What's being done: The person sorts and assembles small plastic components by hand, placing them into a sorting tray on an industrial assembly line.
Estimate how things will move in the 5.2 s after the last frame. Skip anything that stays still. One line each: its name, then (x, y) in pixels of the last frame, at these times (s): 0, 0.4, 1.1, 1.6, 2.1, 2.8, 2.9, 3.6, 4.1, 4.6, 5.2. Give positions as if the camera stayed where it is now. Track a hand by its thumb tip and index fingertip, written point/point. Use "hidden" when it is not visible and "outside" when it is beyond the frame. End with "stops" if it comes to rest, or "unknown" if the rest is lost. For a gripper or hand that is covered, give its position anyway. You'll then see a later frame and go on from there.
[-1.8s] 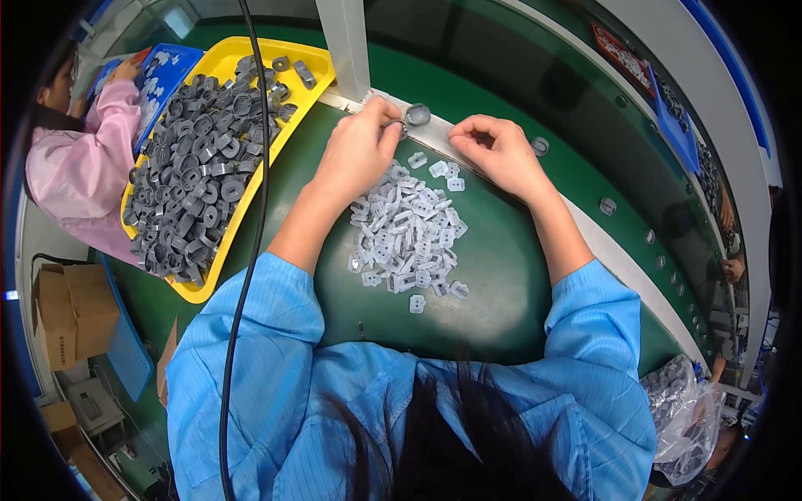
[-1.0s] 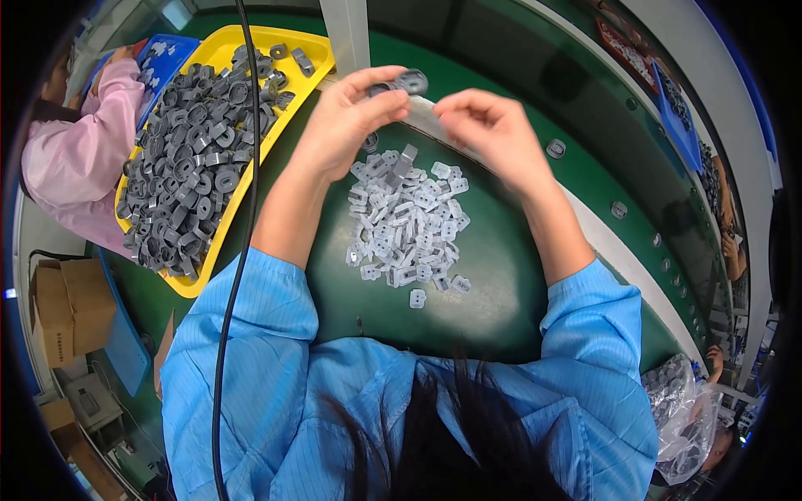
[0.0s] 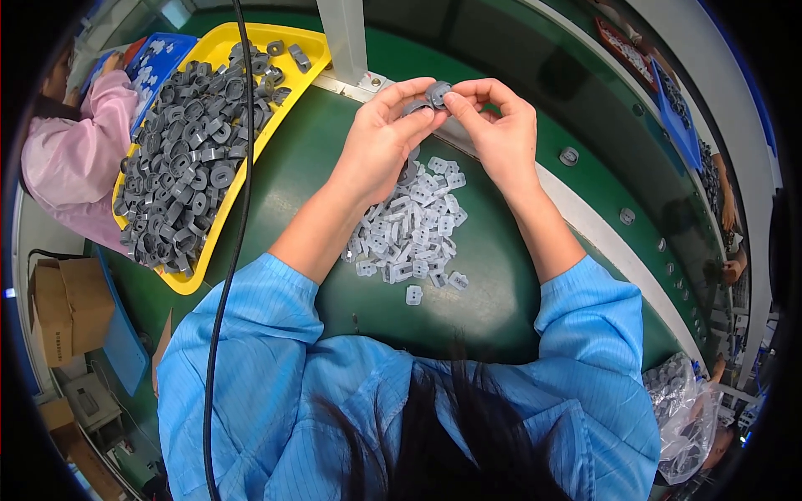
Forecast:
dark grey plastic housing: (439, 95) (438, 95) (439, 99) (448, 115) (445, 110) (501, 102) (497, 91) (565, 151) stops
dark grey plastic housing: (415, 109) (416, 109) (416, 113) (422, 118) (415, 104) (444, 141) (427, 124) (424, 113) (427, 112) (430, 125) (477, 112)
translucent white plastic insert: (439, 93) (438, 93) (439, 98) (448, 115) (445, 110) (501, 102) (497, 91) (513, 106) hidden hidden hidden
translucent white plastic insert: hidden hidden hidden hidden hidden hidden hidden (451, 165) (431, 112) (433, 125) (477, 112)
left hand: (433, 110)/(434, 84) (432, 112)/(434, 85) (432, 116)/(435, 90) (437, 123)/(441, 95) (425, 110)/(431, 96) (447, 145)/(453, 127) (432, 129)/(435, 113) (436, 133)/(433, 100) (442, 130)/(433, 101) (443, 138)/(445, 108) (436, 144)/(473, 103)
right hand: (449, 99)/(453, 94) (449, 101)/(455, 98) (451, 103)/(458, 95) (456, 103)/(453, 102) (449, 116)/(450, 101) (499, 99)/(508, 89) (496, 103)/(504, 96) (472, 188)/(466, 178) (442, 114)/(448, 109) (441, 123)/(443, 116) (453, 135)/(455, 121)

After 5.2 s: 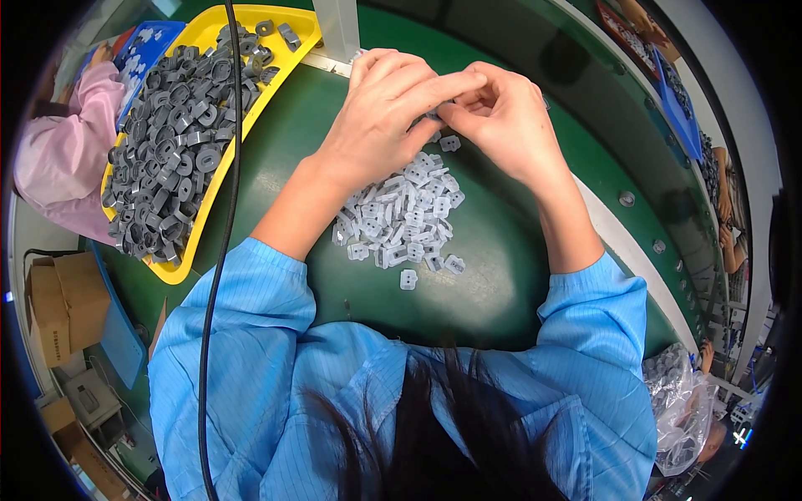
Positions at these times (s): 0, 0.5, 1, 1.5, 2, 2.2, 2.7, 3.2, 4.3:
dark grey plastic housing: (478, 87) (501, 83) (574, 139) stops
dark grey plastic housing: hidden (410, 119) (429, 94) (436, 93) (444, 112) (448, 104) (474, 89) (496, 89) hidden
dark grey plastic housing: hidden (409, 133) (413, 125) (417, 117) (414, 118) (415, 114) (405, 83) (397, 82) (427, 90)
translucent white plastic insert: (476, 88) (502, 83) (510, 82) hidden hidden hidden hidden hidden hidden
translucent white plastic insert: (450, 143) (450, 143) (442, 136) (439, 95) (446, 112) (447, 104) (474, 89) hidden hidden
translucent white plastic insert: hidden hidden (428, 131) (428, 131) (428, 131) (428, 131) (428, 131) (428, 131) (431, 91)
left hand: (432, 121)/(472, 78) (431, 137)/(393, 98) (415, 100)/(413, 93) (420, 86)/(435, 94) (432, 89)/(433, 108) (433, 88)/(434, 110) (422, 92)/(411, 59) (415, 97)/(410, 66) (436, 103)/(426, 76)
right hand: (450, 111)/(452, 97) (499, 81)/(508, 68) (449, 136)/(460, 133) (445, 98)/(449, 95) (448, 110)/(446, 106) (455, 111)/(456, 96) (472, 95)/(476, 78) (495, 86)/(496, 75) (439, 92)/(441, 91)

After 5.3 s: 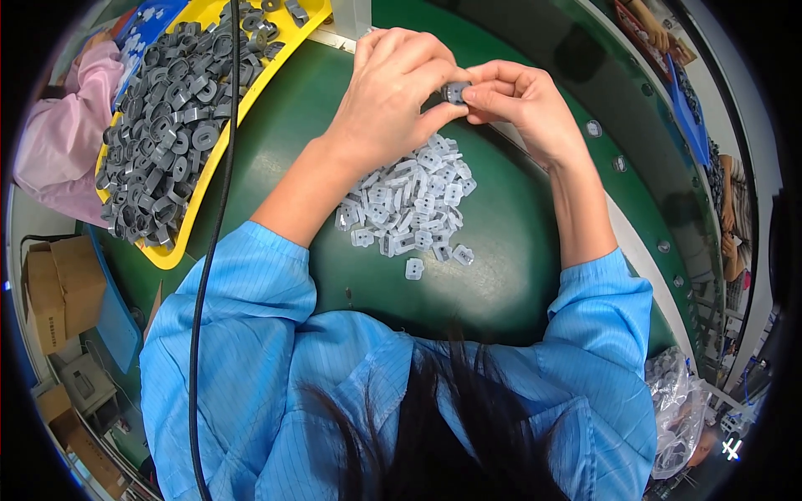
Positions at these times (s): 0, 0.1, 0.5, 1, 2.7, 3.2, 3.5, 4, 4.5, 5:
dark grey plastic housing: (456, 93) (453, 76) (448, 72) (459, 97) hidden (560, 82) stops
dark grey plastic housing: hidden hidden hidden hidden (289, 14) (377, 91) (378, 84) (430, 76) (453, 84) (463, 93)
dark grey plastic housing: hidden hidden hidden hidden hidden hidden hidden (412, 87) (424, 89) (436, 92)
translucent white plastic insert: (457, 93) (454, 77) (452, 73) (458, 97) hidden (551, 80) (551, 80) hidden hidden hidden
left hand: (455, 108)/(460, 75) (457, 98)/(450, 67) (454, 89)/(446, 64) (459, 108)/(458, 82) (276, 36)/(282, 9) (364, 105)/(372, 66) (376, 102)/(383, 74) (435, 93)/(434, 54) (452, 97)/(456, 71) (440, 107)/(446, 80)
right hand: (464, 97)/(460, 90) (466, 86)/(469, 80) (462, 80)/(467, 71) (468, 85)/(463, 80) (490, 73)/(488, 63) (423, 104)/(454, 107) (456, 99)/(464, 99) (458, 94)/(458, 95) (457, 79)/(461, 76) (469, 97)/(470, 89)

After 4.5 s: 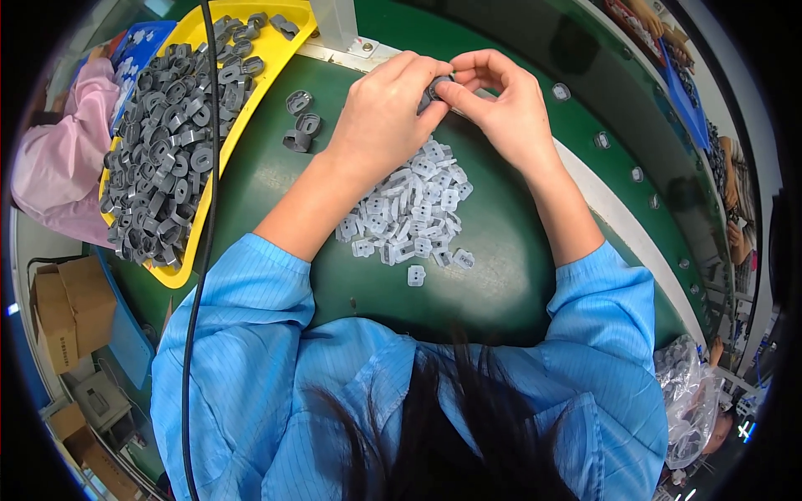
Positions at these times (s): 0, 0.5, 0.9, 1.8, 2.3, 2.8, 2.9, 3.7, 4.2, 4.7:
dark grey plastic housing: (440, 88) (450, 96) (462, 84) hidden hidden (589, 130) stops
dark grey plastic housing: (408, 96) (421, 97) (432, 99) (418, 83) (433, 89) (419, 83) (421, 85) (444, 98) (471, 83) (548, 96)
translucent white plastic insert: (442, 86) (451, 96) (463, 83) hidden hidden hidden hidden hidden hidden hidden
translucent white plastic insert: hidden hidden hidden (452, 88) (439, 86) (428, 78) (428, 81) (443, 96) (475, 82) (516, 76)
left hand: (440, 101)/(441, 75) (429, 112)/(433, 84) (437, 111)/(443, 77) (423, 97)/(419, 65) (435, 97)/(435, 70) (429, 92)/(427, 66) (430, 93)/(430, 67) (442, 116)/(453, 84) (457, 109)/(457, 71) (422, 105)/(400, 80)
right hand: (443, 83)/(448, 78) (457, 99)/(458, 91) (465, 81)/(466, 65) (451, 90)/(457, 92) (448, 82)/(459, 78) (438, 80)/(446, 78) (437, 81)/(443, 78) (453, 100)/(448, 80) (481, 76)/(471, 59) (441, 149)/(474, 138)

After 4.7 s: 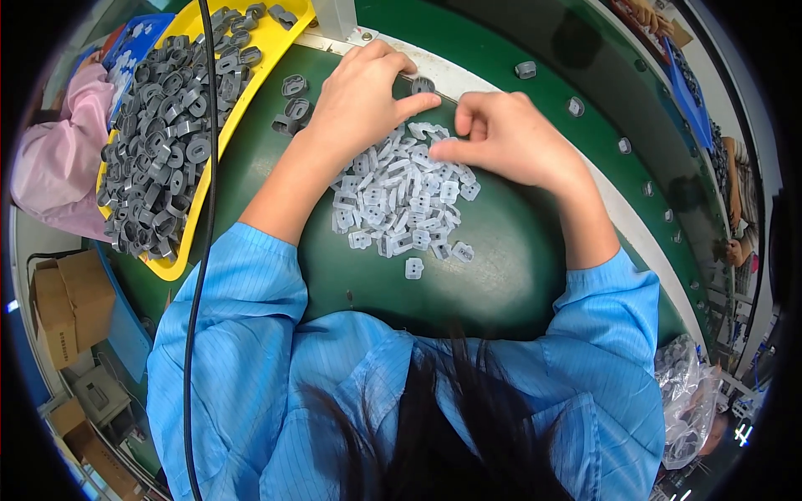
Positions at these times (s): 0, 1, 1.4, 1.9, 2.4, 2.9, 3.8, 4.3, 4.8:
dark grey plastic housing: (422, 86) (405, 54) (437, 69) (453, 66) (457, 67) (449, 88) (515, 63) (572, 109) (572, 109)
dark grey plastic housing: hidden hidden hidden hidden hidden hidden (406, 97) (425, 66) (434, 67)
translucent white plastic insert: hidden (429, 101) (447, 65) (449, 65) (453, 63) (449, 87) (515, 63) (527, 68) hidden
translucent white plastic insert: hidden (471, 136) (471, 136) (471, 136) (471, 136) (471, 136) (471, 136) (461, 108) (464, 74)
left hand: (427, 96)/(406, 70) (423, 72)/(411, 30) (445, 89)/(437, 54) (426, 49)/(461, 57) (435, 48)/(463, 51) (448, 64)/(451, 71) (408, 112)/(421, 75) (440, 87)/(426, 56) (450, 88)/(435, 51)
right hand: (446, 141)/(479, 132) (437, 102)/(451, 101) (456, 69)/(461, 71) (457, 67)/(461, 66) (456, 71)/(462, 63) (460, 81)/(457, 84) (514, 66)/(521, 50) (481, 108)/(463, 95) (464, 78)/(468, 77)

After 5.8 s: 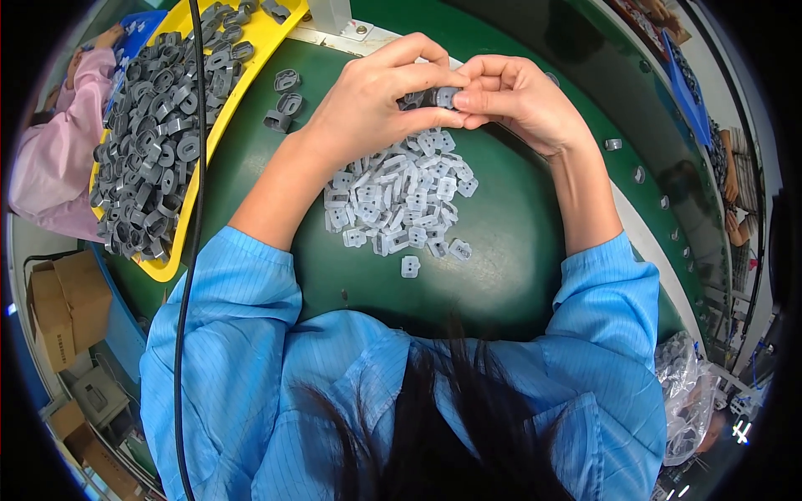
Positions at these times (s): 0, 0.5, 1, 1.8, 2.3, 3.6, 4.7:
dark grey plastic housing: (445, 98) (469, 61) (504, 53) stops
dark grey plastic housing: (416, 99) (403, 63) (378, 52) (405, 57) (424, 63) (499, 62) hidden
dark grey plastic housing: hidden hidden hidden (377, 72) hidden (388, 64) (427, 70)
translucent white plastic insert: (447, 98) (469, 61) (504, 53) hidden hidden hidden hidden
translucent white plastic insert: hidden hidden (410, 99) (441, 103) (428, 60) (499, 62) (572, 103)
translucent white plastic insert: hidden hidden hidden hidden hidden (434, 81) (434, 60)
left hand: (450, 115)/(458, 77) (441, 74)/(424, 42) (389, 55)/(391, 29) (424, 79)/(414, 46) (438, 73)/(421, 47) (382, 65)/(393, 27) (440, 91)/(432, 53)
right hand: (458, 95)/(453, 87) (478, 57)/(467, 46) (438, 85)/(430, 69) (454, 95)/(450, 91) (434, 66)/(447, 57) (494, 62)/(498, 47) (442, 61)/(443, 63)

